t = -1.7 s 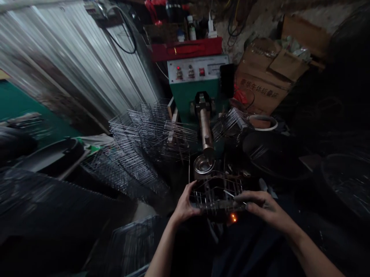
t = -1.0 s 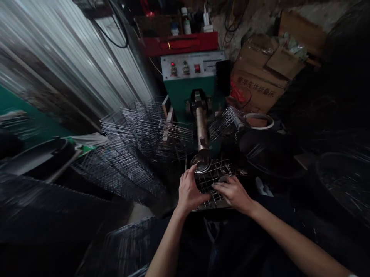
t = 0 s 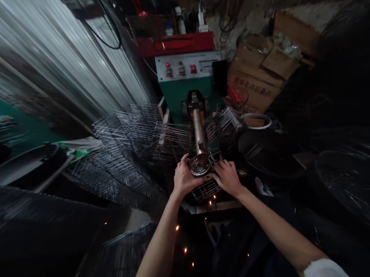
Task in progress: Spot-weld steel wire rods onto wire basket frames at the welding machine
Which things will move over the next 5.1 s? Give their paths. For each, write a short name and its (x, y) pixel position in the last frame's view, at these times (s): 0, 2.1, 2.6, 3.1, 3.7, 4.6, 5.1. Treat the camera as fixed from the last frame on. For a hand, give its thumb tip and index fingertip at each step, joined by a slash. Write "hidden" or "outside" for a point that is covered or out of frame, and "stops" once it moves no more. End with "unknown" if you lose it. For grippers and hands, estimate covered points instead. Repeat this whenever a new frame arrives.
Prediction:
steel wire basket: (207, 178) hidden hidden (214, 191) (197, 197) (196, 192) (196, 190)
small bunch of short steel rods: hidden hidden (341, 186) (270, 172) (230, 194) (221, 191) (220, 192)
right hand: (210, 173)/(213, 170) (334, 190)/(335, 186) (330, 187)/(331, 186) (270, 176)/(272, 176) (221, 198)/(217, 196) (214, 191)/(207, 186) (212, 190)/(206, 185)

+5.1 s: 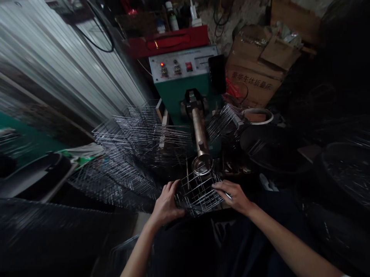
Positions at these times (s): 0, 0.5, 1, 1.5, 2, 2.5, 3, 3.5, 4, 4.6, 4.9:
steel wire basket: (201, 192) (200, 196) (198, 184) (200, 185) (198, 180) (198, 178) (198, 179) (197, 184) (215, 199) (231, 181) (230, 178)
small bunch of short steel rods: (225, 194) (227, 190) (222, 184) (221, 180) (227, 179) (232, 178) (237, 177) (225, 198) (212, 211) hidden hidden
left hand: (182, 209)/(180, 181) (183, 206)/(180, 179) (179, 196)/(179, 171) (182, 197)/(180, 172) (181, 190)/(178, 167) (184, 187)/(180, 164) (186, 202)/(170, 179) (188, 203)/(174, 182) (201, 220)/(190, 189) (220, 200)/(207, 173) (221, 195)/(206, 171)
right hand: (217, 192)/(211, 187) (217, 187)/(212, 183) (214, 181)/(211, 178) (214, 180)/(213, 177) (214, 172)/(214, 170) (211, 170)/(213, 168) (235, 182)/(239, 183) (228, 200)/(222, 198) (208, 217)/(206, 218) (225, 195)/(215, 193) (224, 191)/(215, 190)

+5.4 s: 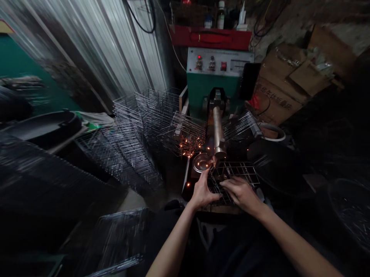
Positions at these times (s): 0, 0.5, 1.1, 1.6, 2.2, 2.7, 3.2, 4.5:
steel wire basket: (232, 181) (227, 178) (223, 172) (215, 173) (214, 174) (224, 190) (235, 184) (228, 177)
small bunch of short steel rods: hidden (226, 182) (238, 180) (248, 179) (242, 187) (218, 204) hidden hidden
left hand: (219, 194)/(211, 167) (216, 186)/(209, 162) (212, 177)/(207, 155) (203, 192)/(188, 172) (202, 192)/(193, 176) (213, 204)/(203, 176) (222, 196)/(213, 170) unknown
right hand: (227, 187)/(218, 184) (222, 176)/(220, 176) (221, 167)/(223, 169) (240, 176)/(237, 176) (241, 194)/(238, 188) (218, 204)/(214, 203) (228, 195)/(218, 190) (221, 178)/(215, 179)

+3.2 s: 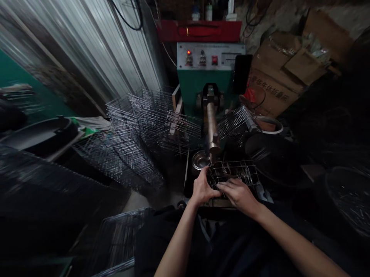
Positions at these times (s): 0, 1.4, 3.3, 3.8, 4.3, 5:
steel wire basket: (232, 179) (224, 173) (222, 167) (216, 169) (204, 194) (232, 186)
right hand: (225, 190)/(215, 186) (217, 175)/(212, 176) unknown

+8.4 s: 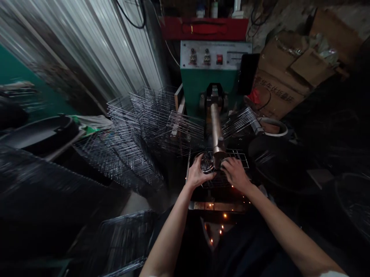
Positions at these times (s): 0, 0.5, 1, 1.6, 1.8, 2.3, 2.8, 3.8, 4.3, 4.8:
steel wire basket: (223, 169) (226, 169) (224, 167) (223, 166) (222, 166) (223, 162) (235, 165) (228, 186) (228, 183) (219, 196)
flat rectangular wire frame: hidden hidden hidden hidden hidden hidden hidden (86, 237) (119, 248) (121, 249)
left hand: (214, 173)/(205, 153) (216, 174)/(206, 154) (215, 173)/(204, 154) (215, 174)/(203, 154) (207, 168)/(201, 154) (201, 154)/(202, 151) (231, 181)/(221, 179) (97, 240)/(72, 230) (126, 235)/(115, 235) (131, 227)/(119, 225)
right hand: (223, 167)/(221, 168) (223, 167)/(223, 168) (222, 167)/(222, 167) (221, 167)/(222, 168) (226, 153)/(226, 150) (224, 145)/(227, 148) (234, 146)/(235, 147) (238, 178)/(239, 176) (239, 176)/(243, 174) (233, 186)/(237, 186)

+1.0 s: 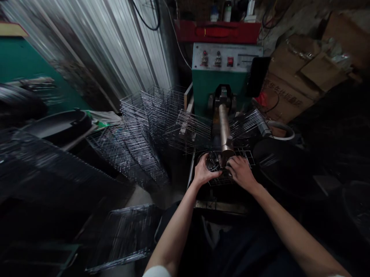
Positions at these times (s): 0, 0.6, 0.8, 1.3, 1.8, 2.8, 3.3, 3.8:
steel wire basket: (230, 167) (229, 165) (227, 166) (228, 163) (240, 166) (233, 186) (232, 183) (225, 193)
flat rectangular wire frame: hidden hidden hidden hidden hidden (100, 222) (126, 237) (128, 238)
left hand: (220, 172)/(210, 153) (220, 173)/(209, 153) (213, 167)/(207, 153) (207, 153)/(208, 150) (236, 181)/(225, 179) (110, 225)/(88, 214) (132, 226)/(122, 225) (137, 218)/(126, 216)
right hand: (228, 166)/(228, 167) (227, 166)/(228, 167) (233, 153)/(232, 150) (230, 146)/(233, 148) (240, 147)/(241, 148) (243, 178)/(244, 177) (245, 176)/(248, 174) (239, 185)/(243, 186)

